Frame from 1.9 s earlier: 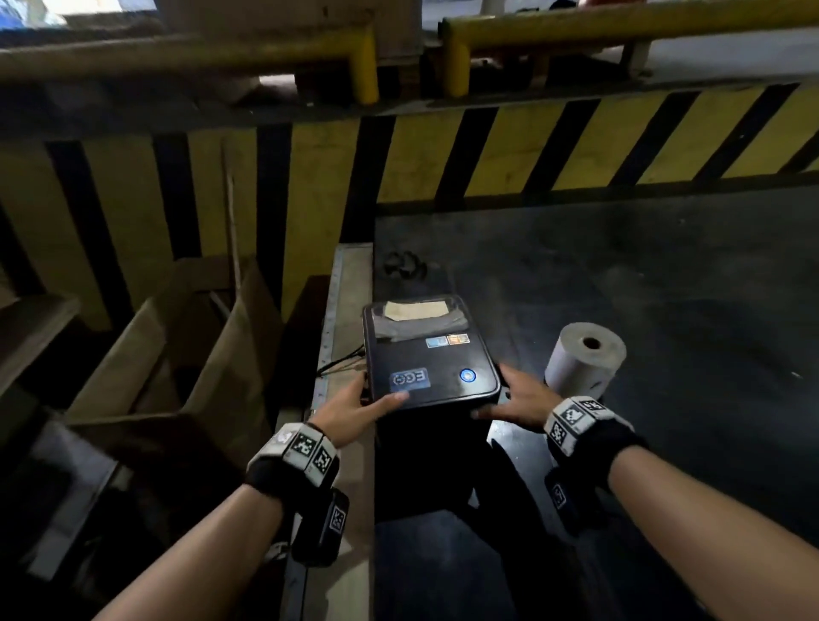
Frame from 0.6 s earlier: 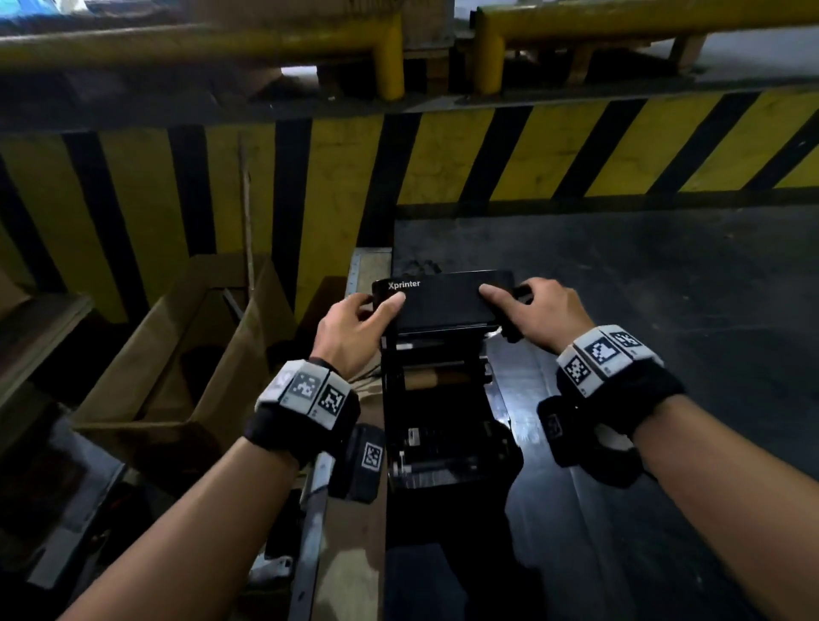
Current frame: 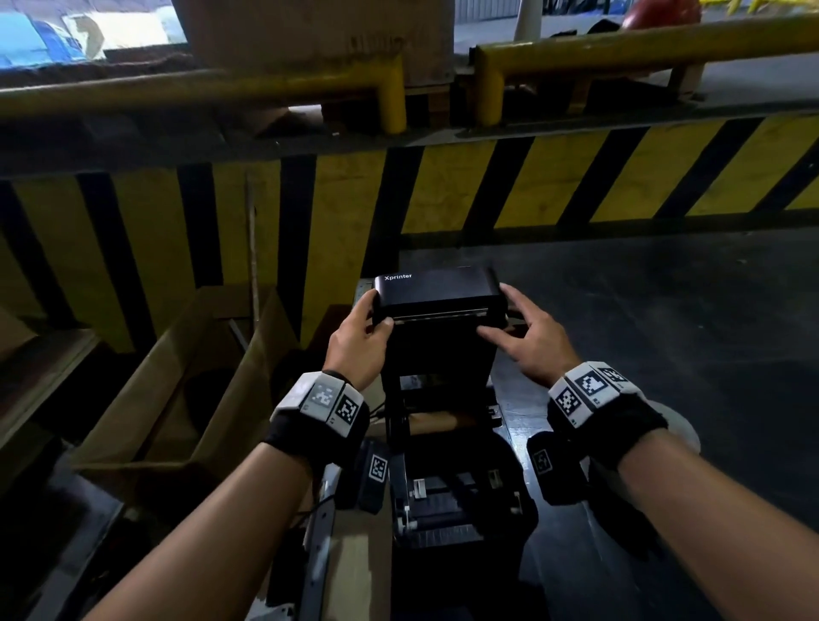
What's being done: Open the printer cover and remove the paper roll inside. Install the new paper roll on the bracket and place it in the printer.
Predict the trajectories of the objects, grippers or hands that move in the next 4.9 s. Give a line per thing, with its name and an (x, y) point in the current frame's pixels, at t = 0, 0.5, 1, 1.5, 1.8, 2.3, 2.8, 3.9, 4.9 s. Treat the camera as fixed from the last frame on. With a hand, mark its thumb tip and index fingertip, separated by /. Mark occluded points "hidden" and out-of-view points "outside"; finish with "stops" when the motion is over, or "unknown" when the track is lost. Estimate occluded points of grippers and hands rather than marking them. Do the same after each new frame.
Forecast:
white paper roll: (676, 430) (676, 430) (676, 430) (676, 430) (676, 430) (676, 430) (676, 430) (676, 430) (651, 436)
brown cardboard core: (442, 421) (440, 422) (443, 415) (562, 547) (637, 568) (684, 577) (663, 597) (637, 614) outside
black roll spindle: (486, 417) (478, 420) (483, 414) (618, 596) (718, 613) (769, 596) (750, 605) (795, 612) hidden
black spindle end guide: hidden (405, 425) (406, 413) (509, 502) (568, 539) (593, 569) (570, 609) hidden hidden
left hand: (390, 317)/(376, 287) (400, 435)/(405, 416) (405, 424)/(406, 396) (506, 527)/(506, 489) (578, 563)/(566, 507) (610, 587)/(582, 538) outside/(552, 577) outside/(594, 606) (629, 499)/(617, 474)
right hand: (480, 329)/(500, 285) (477, 464)/(479, 404) (472, 446)/(482, 393) (618, 568)/(613, 586) (705, 586)/(685, 563) (741, 574)/(728, 570) (703, 566)/(694, 566) (790, 567)/(770, 559) (650, 456)/(633, 446)

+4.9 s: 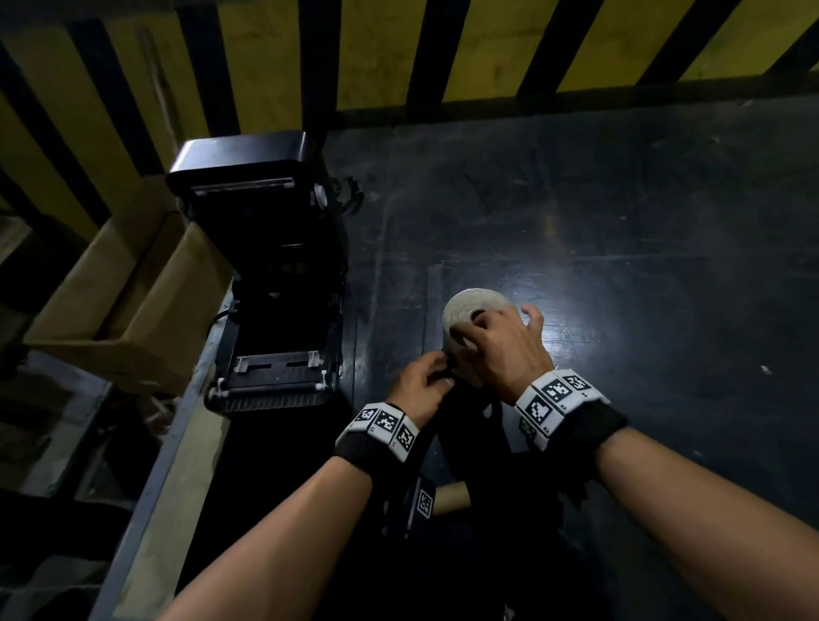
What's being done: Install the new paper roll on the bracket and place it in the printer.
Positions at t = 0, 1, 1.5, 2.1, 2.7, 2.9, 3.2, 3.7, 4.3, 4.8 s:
white paper roll: (473, 325) (486, 353) (462, 365) (466, 365) (477, 369) (482, 370) (480, 373) (435, 320) (364, 312) (361, 332)
black roll spindle: hidden (570, 475) (570, 475) (570, 475) (570, 475) (569, 490) (570, 499) (653, 400) (476, 379) (299, 436)
small white tape scrap: hidden (503, 382) (481, 384) (566, 383) (581, 401) stops
left hand: (448, 383)/(451, 361) (480, 342)/(458, 324) (466, 341)/(445, 341) (459, 345)/(443, 341) (477, 352)/(459, 344) (486, 353)/(462, 341) (482, 359)/(453, 344) (414, 312)/(412, 297) (312, 320)/(347, 283) (314, 327)/(329, 297)
right hand: (456, 343)/(455, 335) (514, 352)/(522, 320) (481, 388)/(487, 379) (576, 384)/(575, 385) (583, 421)/(588, 411) (559, 454)/(572, 432) (559, 456)/(567, 444) (627, 334)/(642, 326) (544, 296)/(552, 281) (417, 330)/(411, 317)

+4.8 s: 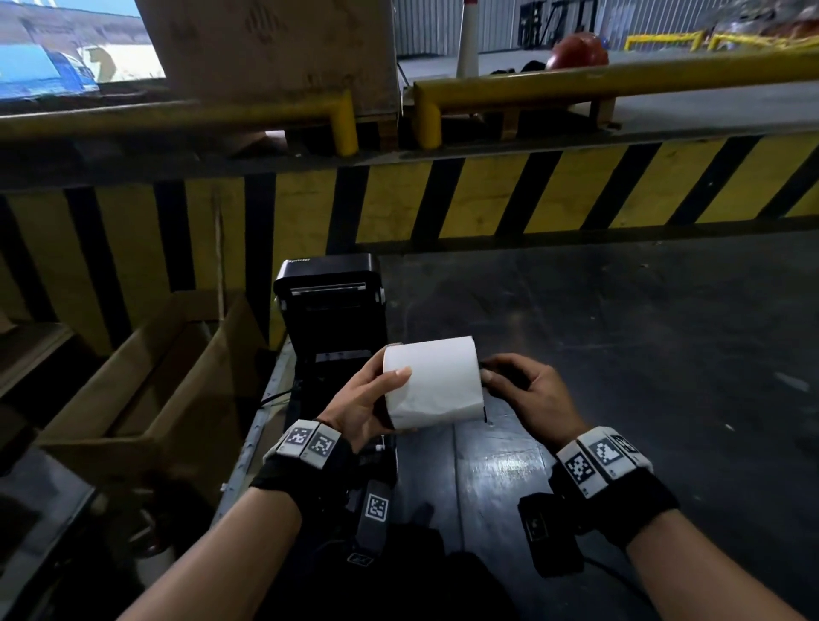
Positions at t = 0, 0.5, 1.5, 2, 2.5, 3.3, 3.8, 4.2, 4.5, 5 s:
white paper roll: (434, 382) (427, 407) (476, 459) (479, 456) (478, 398) (370, 388) (306, 348) (311, 347) (324, 361) (336, 370)
black roll spindle: (484, 376) (453, 415) (455, 465) (462, 470) (485, 399) (308, 398) (215, 353) (232, 337) (262, 344) (289, 348)
black spindle end guide: hidden hidden (406, 515) (407, 485) (414, 394) (322, 393) (260, 353) (269, 353) (288, 362) (302, 370)
left hand: (410, 372)/(417, 353) (405, 398)/(411, 376) (407, 534)/(399, 502) (394, 504)/(397, 484) (408, 408)/(408, 386) (337, 362)/(349, 378) (276, 360)/(291, 340) (286, 358)/(296, 340) (302, 373)/(307, 349) (316, 383)/(311, 350)
right hand: (480, 373)/(476, 364) (456, 372)/(453, 361) (492, 435)/(485, 430) (496, 432)/(489, 423) (498, 376)/(486, 378) (386, 362)/(387, 354) (348, 334)/(340, 327) (350, 332)/(347, 336) (359, 360)/(363, 356) (372, 371)/(373, 366)

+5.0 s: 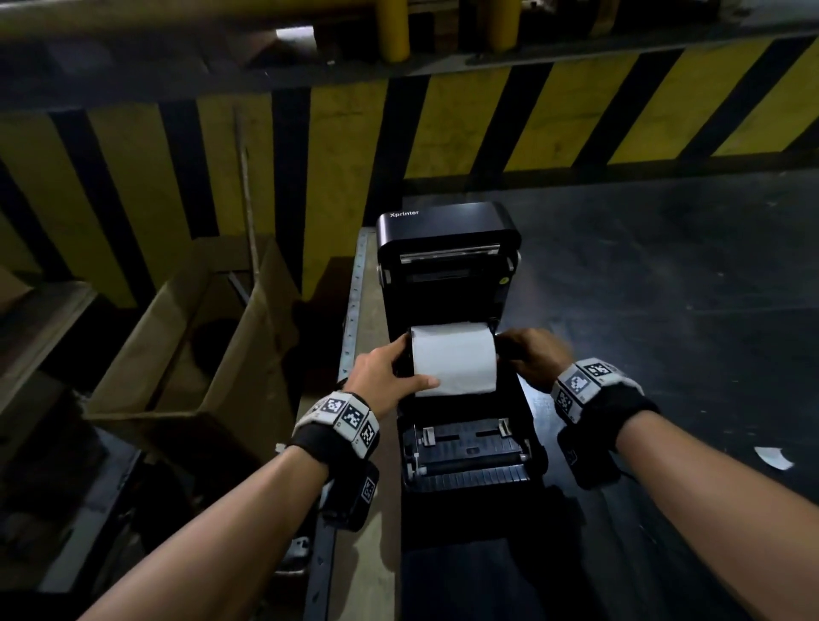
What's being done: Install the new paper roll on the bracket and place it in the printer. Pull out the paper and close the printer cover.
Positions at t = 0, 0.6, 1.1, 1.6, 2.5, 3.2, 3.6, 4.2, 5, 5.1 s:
left hand: (440, 379)/(418, 332) (443, 391)/(417, 348) (430, 387)/(401, 365) (436, 390)/(424, 402) (436, 409)/(427, 406) (433, 411)/(426, 406) (433, 404)/(423, 417) (435, 413)/(415, 426) (436, 410)/(423, 417) (436, 413)/(421, 422)
right hand: (500, 359)/(495, 350) (505, 364)/(494, 354) (487, 375)/(502, 393) (485, 388)/(497, 396) (497, 407)/(499, 407) (491, 404)/(497, 409) (491, 407)/(496, 415) stops

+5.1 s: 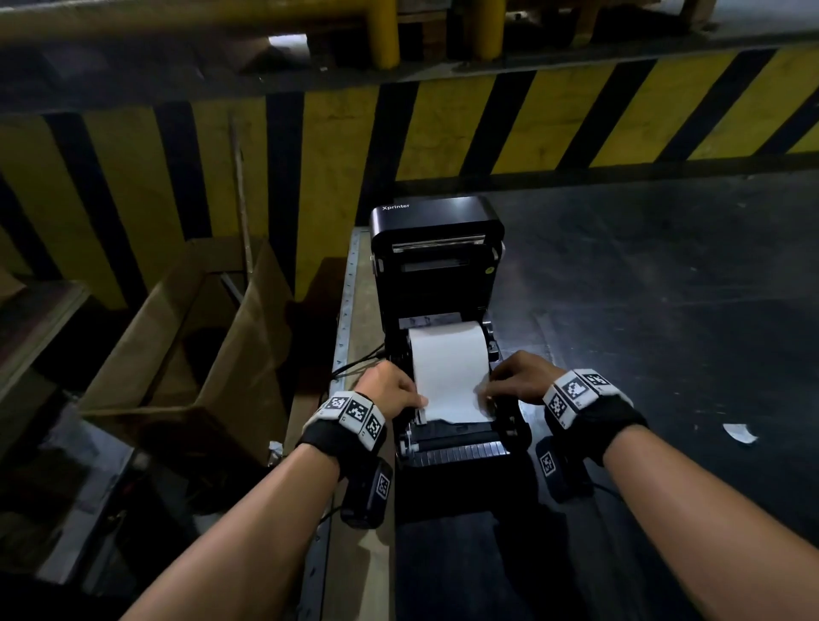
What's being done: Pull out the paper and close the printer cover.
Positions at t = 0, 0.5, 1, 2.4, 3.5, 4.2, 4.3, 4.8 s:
black label printer cover: (436, 256) (436, 256) (436, 256) (436, 256) (439, 262) (430, 261) (431, 260) (458, 324)
left hand: (429, 397)/(415, 406) (428, 408)/(413, 409) (440, 418)/(434, 415) (452, 490)/(448, 484) (390, 240)/(364, 229) (396, 213)/(376, 219) (397, 215)/(377, 217) (420, 360)/(395, 314)
right hand: (480, 391)/(487, 398) (482, 395)/(488, 391) (483, 401)/(491, 398) (510, 498)/(507, 497) (543, 268)/(546, 269) (481, 215)/(492, 211) (483, 216)/(488, 214) (512, 356)/(516, 316)

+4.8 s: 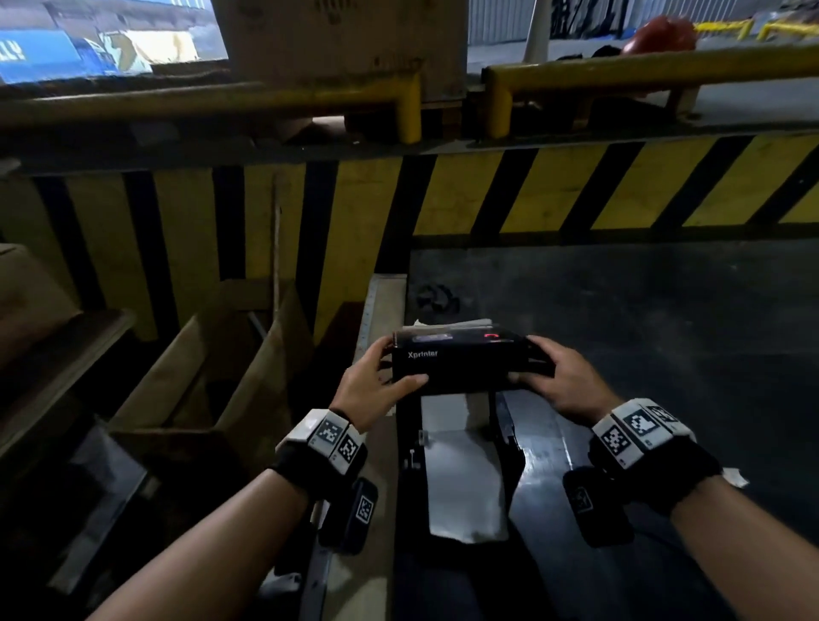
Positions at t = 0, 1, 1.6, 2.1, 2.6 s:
black label printer cover: (463, 356) (464, 393) stops
left hand: (427, 375)/(407, 337) (447, 450)/(415, 384) stops
right hand: (506, 377)/(511, 344) (493, 446)/(502, 405) (496, 440)/(506, 399) stops

